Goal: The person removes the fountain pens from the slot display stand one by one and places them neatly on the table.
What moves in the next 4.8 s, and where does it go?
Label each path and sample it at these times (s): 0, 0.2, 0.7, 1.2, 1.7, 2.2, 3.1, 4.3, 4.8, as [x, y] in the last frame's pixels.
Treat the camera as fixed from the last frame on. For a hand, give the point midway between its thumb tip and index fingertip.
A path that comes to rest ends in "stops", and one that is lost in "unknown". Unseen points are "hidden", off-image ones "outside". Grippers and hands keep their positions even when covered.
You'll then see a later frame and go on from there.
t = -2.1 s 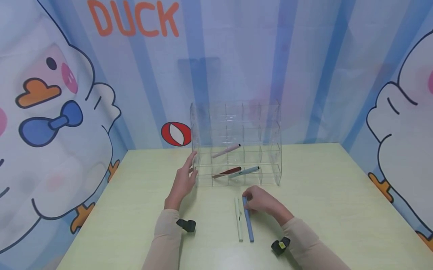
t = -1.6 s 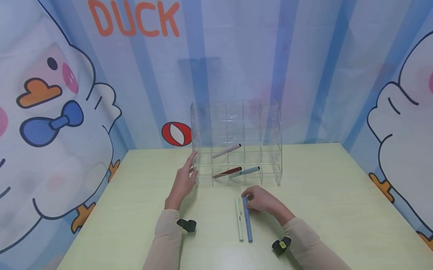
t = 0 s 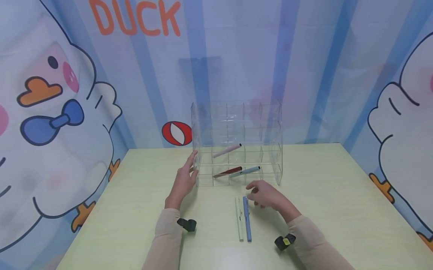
right hand: [244, 188] [245, 184] [245, 176] [249, 164] [252, 153] [248, 150] [244, 141] [238, 143] [235, 145]

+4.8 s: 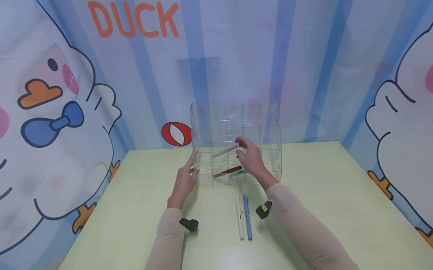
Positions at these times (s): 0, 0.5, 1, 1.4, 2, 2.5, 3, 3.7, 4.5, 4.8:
pink fountain pen: [227, 151] [227, 150] [228, 149] [229, 148] [235, 146] [241, 144] [248, 143] [259, 150] [264, 159] [264, 163]
right hand: [234, 144] [231, 145] [232, 145] [233, 144] [239, 142] [246, 140] [254, 140] [264, 137] [266, 141] [265, 144]

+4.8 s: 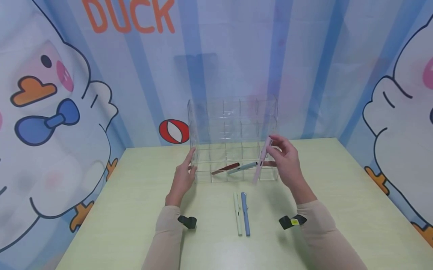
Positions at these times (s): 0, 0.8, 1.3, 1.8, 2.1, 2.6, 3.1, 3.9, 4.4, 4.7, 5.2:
pink fountain pen: [262, 160] [263, 177] [267, 190] [268, 198] [267, 200] [262, 205] [260, 208] [254, 213] stops
right hand: [263, 141] [258, 156] [258, 169] [258, 176] [257, 179] [255, 182] [253, 187] [249, 190] stops

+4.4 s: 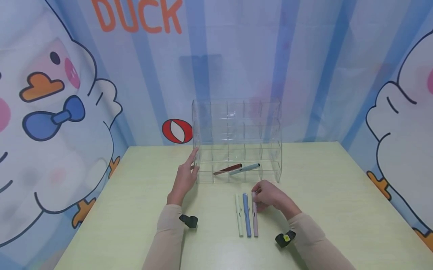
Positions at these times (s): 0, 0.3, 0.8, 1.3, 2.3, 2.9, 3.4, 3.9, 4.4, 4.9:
right hand: [250, 192] [249, 193] [249, 193] [248, 193] [249, 193] [250, 190] [257, 179] [258, 168] [254, 161] [253, 158]

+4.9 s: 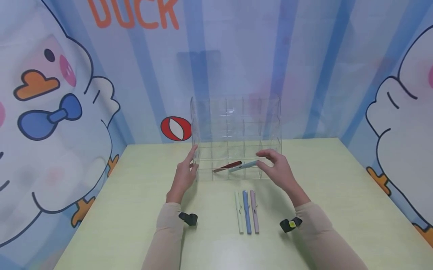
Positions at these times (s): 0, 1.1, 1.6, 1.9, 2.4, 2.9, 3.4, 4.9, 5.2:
gray-teal fountain pen: [244, 166] [244, 166] [245, 166] [244, 166] [244, 165] [247, 163] [254, 158] [268, 155] [270, 155]
right hand: [253, 156] [246, 159] [247, 159] [247, 159] [246, 158] [249, 156] [256, 152] [271, 142] [270, 140]

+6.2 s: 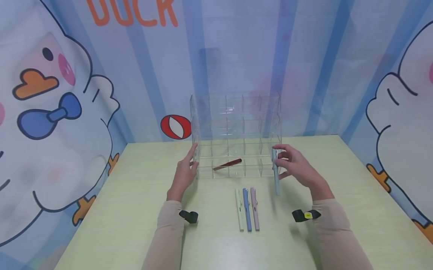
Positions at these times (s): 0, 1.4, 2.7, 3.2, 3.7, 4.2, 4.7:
gray-teal fountain pen: [276, 171] [274, 195] [264, 206] stops
right hand: [268, 152] [264, 177] [258, 186] [255, 187] stops

